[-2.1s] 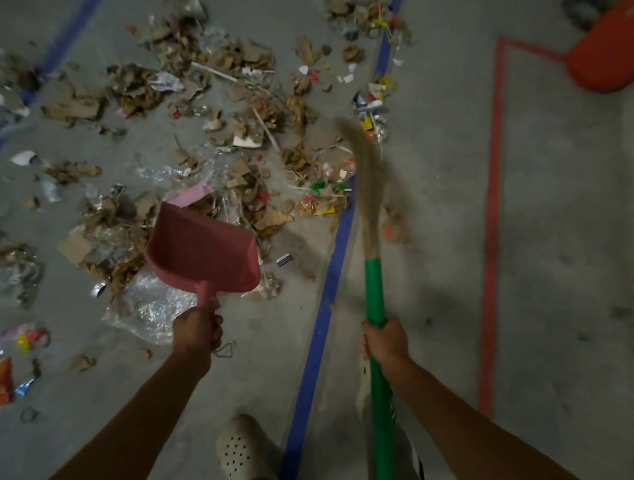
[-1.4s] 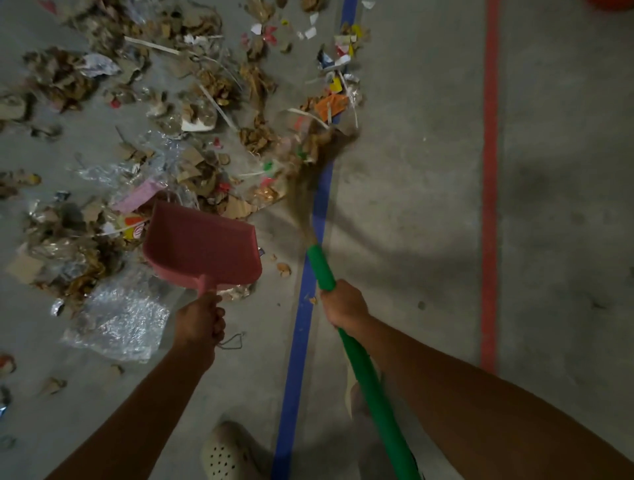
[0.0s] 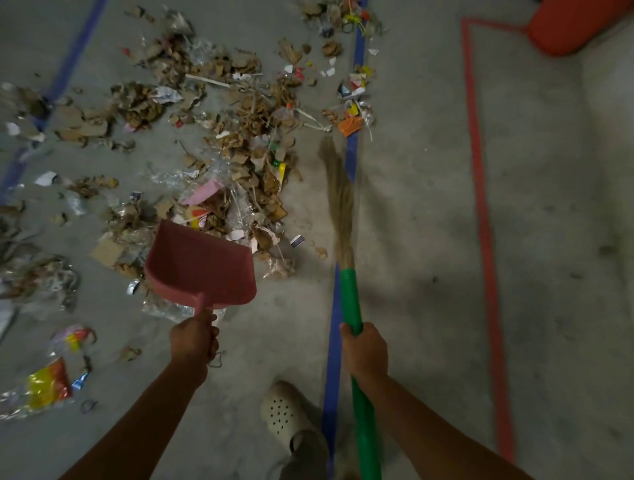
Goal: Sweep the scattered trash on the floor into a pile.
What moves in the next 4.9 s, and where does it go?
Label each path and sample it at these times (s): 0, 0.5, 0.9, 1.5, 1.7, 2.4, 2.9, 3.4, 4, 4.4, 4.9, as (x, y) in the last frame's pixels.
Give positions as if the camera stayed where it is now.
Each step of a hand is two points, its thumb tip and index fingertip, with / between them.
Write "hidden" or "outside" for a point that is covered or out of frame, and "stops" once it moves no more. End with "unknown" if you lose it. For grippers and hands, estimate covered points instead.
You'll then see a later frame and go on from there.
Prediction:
grass broom with green handle: (348, 277) (389, 387) (272, 358) (198, 279) (202, 275) (377, 224) (423, 134) (370, 119) (378, 79) (314, 170) (275, 274)
pink plastic dustpan: (202, 268) (204, 343) (148, 343) (71, 288) (66, 269) (203, 194) (270, 105) (261, 90) (265, 81) (224, 211) (181, 356)
clear bubble wrap sheet: (170, 307) (170, 307) (170, 307) (209, 291) (207, 282) stops
cardboard and paper scraps: (238, 163) (238, 163) (238, 163) (140, 173) (134, 156) (229, 145) stops
orange paper scrap: (350, 125) (350, 125) (350, 125) (350, 125) (350, 125) (350, 125) (350, 125) (340, 126) (334, 126) stops
left hand: (211, 312)/(217, 320) (208, 378)/(217, 393) (154, 371)/(163, 382) (75, 313)/(85, 330) (72, 294)/(82, 314) (209, 220)/(214, 236) (273, 133)/(279, 144) (267, 107)/(275, 122) (281, 112)/(289, 117) (250, 225)/(269, 234) (199, 357)/(226, 357)
right hand: (345, 322)/(352, 336) (380, 424)/(382, 436) (261, 391)/(266, 395) (192, 326)/(203, 323) (196, 324)/(210, 318) (365, 253)/(364, 266) (421, 165)/(423, 169) (375, 138)/(377, 145) (392, 109)/(397, 117) (350, 186)/(360, 190) (294, 276)/(304, 271)

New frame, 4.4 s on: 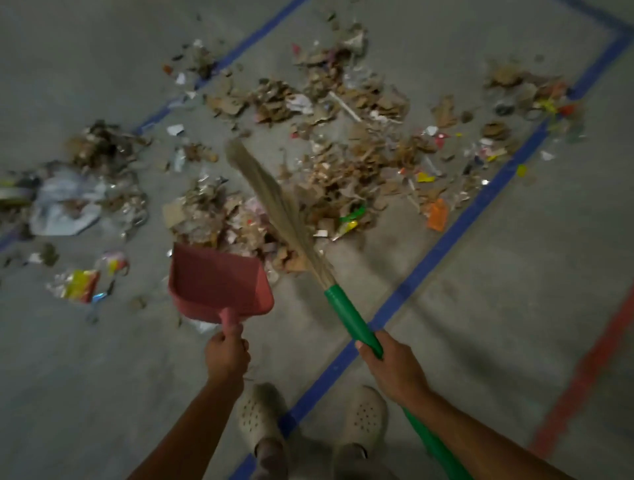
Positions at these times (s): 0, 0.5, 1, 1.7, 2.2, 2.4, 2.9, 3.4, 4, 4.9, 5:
grass broom with green handle: (337, 295) (255, 345) (275, 298) (290, 356) (337, 326) (290, 329) (113, 398) (158, 370) (5, 390) (129, 270) (123, 266)
pink plastic dustpan: (221, 285) (116, 377) (94, 354) (155, 350) (176, 329) (134, 342) (3, 445) outside outside outside outside
clear bubble wrap sheet: (218, 292) (218, 292) (275, 192) (308, 214) (356, 188) (346, 191) (345, 181) stops
cardboard and paper scraps: (332, 178) (332, 178) (232, 210) (249, 208) (247, 203) (216, 218) (138, 241) (151, 238) (85, 242) (94, 167) (337, 151)
pink wrapper: (268, 201) (268, 201) (219, 191) (255, 185) hidden hidden hidden hidden hidden hidden hidden
left hand: (234, 313)/(245, 333) (127, 389)/(148, 404) (109, 390)/(115, 397) (165, 373)/(176, 388) (186, 362)/(193, 374) (146, 373)/(156, 385) (22, 472)/outside outside outside outside outside
right hand: (359, 342)/(368, 351) (265, 364)/(282, 361) (271, 330)/(278, 348) (302, 377)/(316, 383) (343, 378)/(343, 401) (297, 382)/(294, 403) (133, 437)/(144, 451) (155, 404)/(170, 418) (19, 408)/(47, 410) (116, 310)/(110, 325) (111, 307)/(105, 320)

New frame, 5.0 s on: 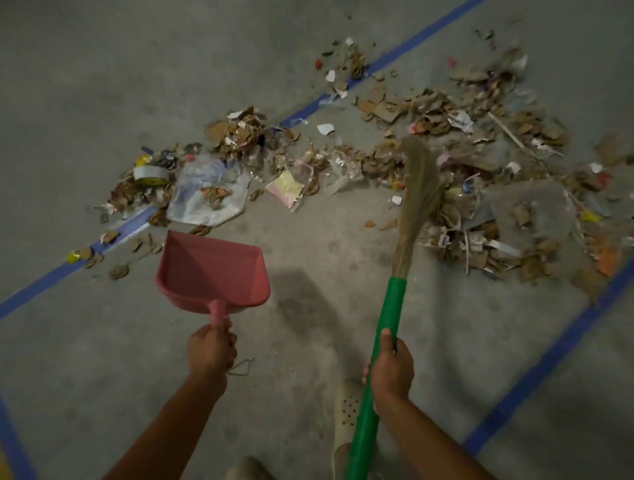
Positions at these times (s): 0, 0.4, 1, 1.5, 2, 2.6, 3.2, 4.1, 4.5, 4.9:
grass broom with green handle: (396, 286) (318, 280) (64, 335) (157, 317) (298, 295) (250, 364) (409, 356) outside outside outside
pink plastic dustpan: (214, 273) (173, 296) outside outside (67, 305) (113, 373) (144, 403) outside outside outside
yellow and orange snack wrapper: (287, 188) (287, 188) (287, 188) (287, 188) (337, 140) (345, 156) (316, 142) (300, 127) stops
white plastic bag: (209, 191) (209, 191) (209, 191) (209, 191) (294, 186) (307, 202) (370, 184) (361, 169) stops
cardboard and paper scraps: (456, 176) (456, 176) (456, 176) (456, 176) (377, 192) (421, 187) (459, 226) hidden hidden hidden
left hand: (226, 318)/(233, 326) (184, 335)/(193, 345) outside outside (82, 350)/(85, 356) (142, 412)/(151, 418) (174, 449)/(182, 457) outside outside outside
right hand: (388, 333)/(374, 347) (302, 340)/(313, 347) (74, 385)/(82, 383) (149, 344)/(159, 363) (286, 326)/(273, 342) (266, 387)/(285, 387) (406, 385)/(399, 412) outside outside outside

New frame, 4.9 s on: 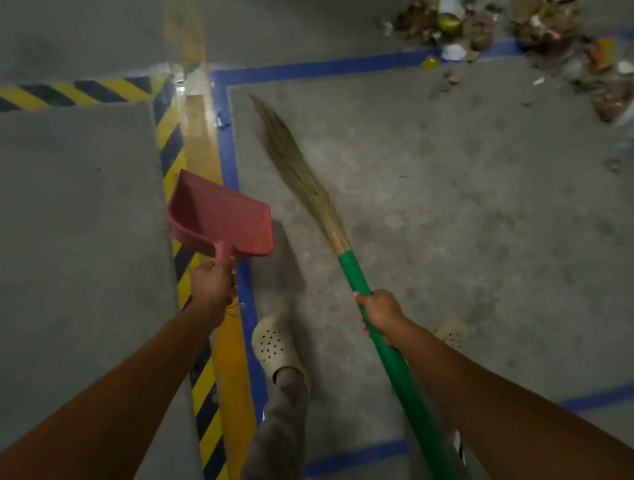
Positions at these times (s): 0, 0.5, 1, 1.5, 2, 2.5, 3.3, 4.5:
grass broom with green handle: (349, 260) (538, 261) (622, 187) (506, 44) (461, 43) (607, 104) (537, 135) (600, 33)
pink plastic dustpan: (220, 218) (376, 165) (492, 93) outside outside outside outside outside
tape roll: (450, 16) (450, 16) (450, 16) (450, 16) (450, 16) (568, 5) outside hidden
left hand: (229, 254)/(232, 270) (365, 216)/(365, 220) (470, 153)/(473, 161) (390, 41)/(398, 47) outside (442, 1)/(439, 11) (485, 31)/(487, 40) outside/(476, 0)
right hand: (355, 296)/(360, 309) (521, 289)/(514, 302) (607, 229)/(605, 244) (503, 73)/(495, 100) (457, 63)/(452, 81) (569, 124)/(561, 125) (540, 152)/(532, 173) (584, 64)/(573, 86)

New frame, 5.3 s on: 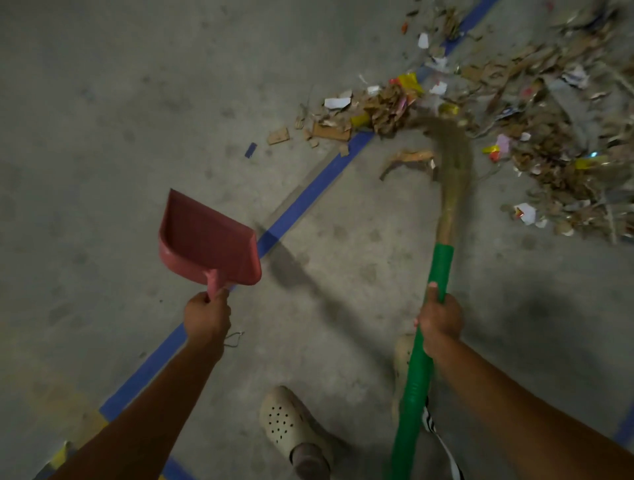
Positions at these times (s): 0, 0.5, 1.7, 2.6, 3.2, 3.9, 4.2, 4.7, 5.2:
grass broom with green handle: (443, 253) (452, 205) (569, 175) (547, 105) (424, 93) (596, 139) outside outside (503, 98)
pink plastic dustpan: (210, 242) (223, 188) (372, 109) (401, 35) (355, 17) (467, 21) (523, 29) (556, 27) (436, 46)
yellow and orange snack wrapper: (408, 85) (425, 58) (486, 22) (395, 106) stops
tape roll: (382, 155) (382, 155) (382, 155) (382, 155) (382, 155) (615, 25) (606, 62) stops
cardboard and paper scraps: (555, 139) (618, 108) (596, 122) (580, 126) (580, 126) (625, 112) (632, 106) outside outside
left hand: (224, 290)/(224, 303) (232, 248)/(232, 264) (368, 150)/(364, 173) (392, 83)/(391, 94) (346, 55)/(345, 62) (449, 56)/(445, 67) (502, 65)/(498, 74) (530, 67)/(531, 71) (428, 87)/(426, 97)
right hand: (436, 276)/(425, 305) (441, 248)/(429, 276) (557, 197)/(534, 224) (536, 139)/(528, 159) (428, 105)/(424, 128) (585, 153)/(568, 168) outside/(627, 177) outside (513, 122)/(510, 139)

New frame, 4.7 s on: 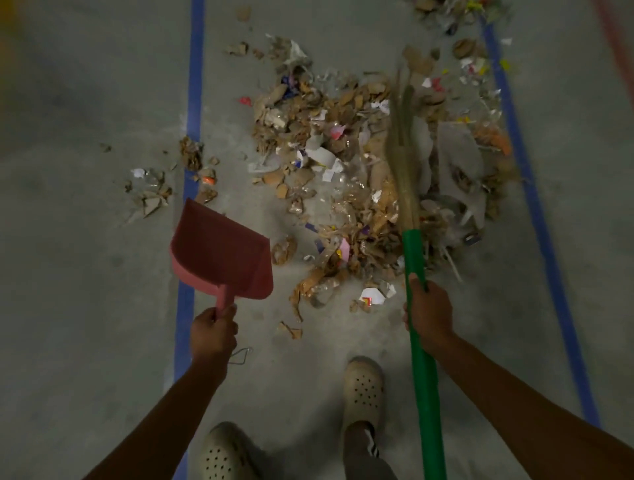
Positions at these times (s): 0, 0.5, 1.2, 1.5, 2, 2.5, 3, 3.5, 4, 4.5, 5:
grass broom with green handle: (412, 239) (234, 352) (292, 285) (158, 272) (151, 277) (269, 206) (138, 196) (16, 265) (103, 214) (126, 208) (192, 142)
pink plastic dustpan: (222, 254) (131, 353) (78, 330) outside outside (44, 194) outside outside outside outside (50, 67)
yellow and orange snack wrapper: (205, 251) (205, 251) (282, 201) (288, 198) stops
cardboard and paper scraps: (362, 178) (362, 178) (360, 181) (352, 177) (352, 177) (378, 166) (375, 176) (375, 176) (157, 118) (381, 181) (381, 181)
left hand: (232, 306)/(234, 317) (156, 403)/(160, 424) (102, 387)/(98, 407) (4, 380)/(7, 391) (12, 333)/(11, 346) (42, 248)/(44, 258) outside/(6, 265) outside outside outside (33, 100)/(36, 121)
right hand: (414, 275)/(406, 294) (257, 383)/(271, 397) (297, 333)/(292, 355) (168, 323)/(170, 348) (153, 297)/(166, 315) (257, 236)/(245, 261) (132, 240)/(129, 261) (19, 285)/(30, 301) (83, 246)/(72, 262) (120, 230)/(117, 251) (172, 173)/(158, 190)

